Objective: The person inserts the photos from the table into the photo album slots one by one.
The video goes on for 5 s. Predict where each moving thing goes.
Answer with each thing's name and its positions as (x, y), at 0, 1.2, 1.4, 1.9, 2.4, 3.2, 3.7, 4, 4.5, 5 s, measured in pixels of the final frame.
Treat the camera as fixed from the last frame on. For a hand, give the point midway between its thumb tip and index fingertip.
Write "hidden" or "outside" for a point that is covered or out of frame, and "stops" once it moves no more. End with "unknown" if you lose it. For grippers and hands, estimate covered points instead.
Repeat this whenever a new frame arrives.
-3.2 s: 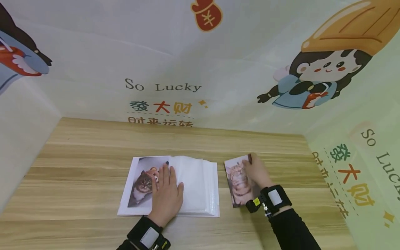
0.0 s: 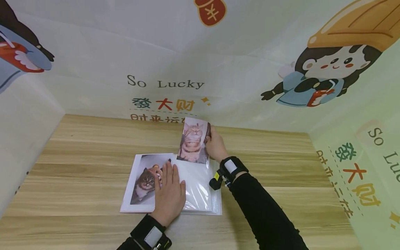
ginger cat photo: (194, 141) (191, 159) (191, 160) (190, 170) (190, 181) stops
white photo album: (172, 184) (172, 184) (172, 184) (172, 184) (172, 184) (172, 184) (173, 183) (174, 181) (174, 178) (187, 182)
right hand: (202, 132) (191, 134) (186, 140) (184, 147) (184, 154) (187, 167) (192, 184) (193, 185) (194, 178) (186, 158)

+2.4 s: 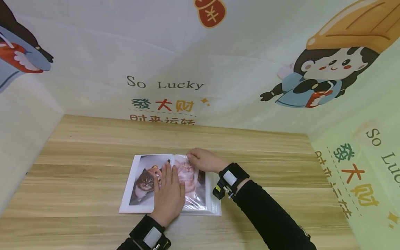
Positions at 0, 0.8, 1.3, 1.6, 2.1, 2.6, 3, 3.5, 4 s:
white photo album: (171, 184) (171, 184) (172, 183) (173, 182) (174, 179) (186, 183) (193, 181) (198, 184) (200, 185)
right hand: (183, 155) (187, 168) (191, 185) (193, 186) (194, 179) (185, 159) (199, 160) (209, 169) (207, 174)

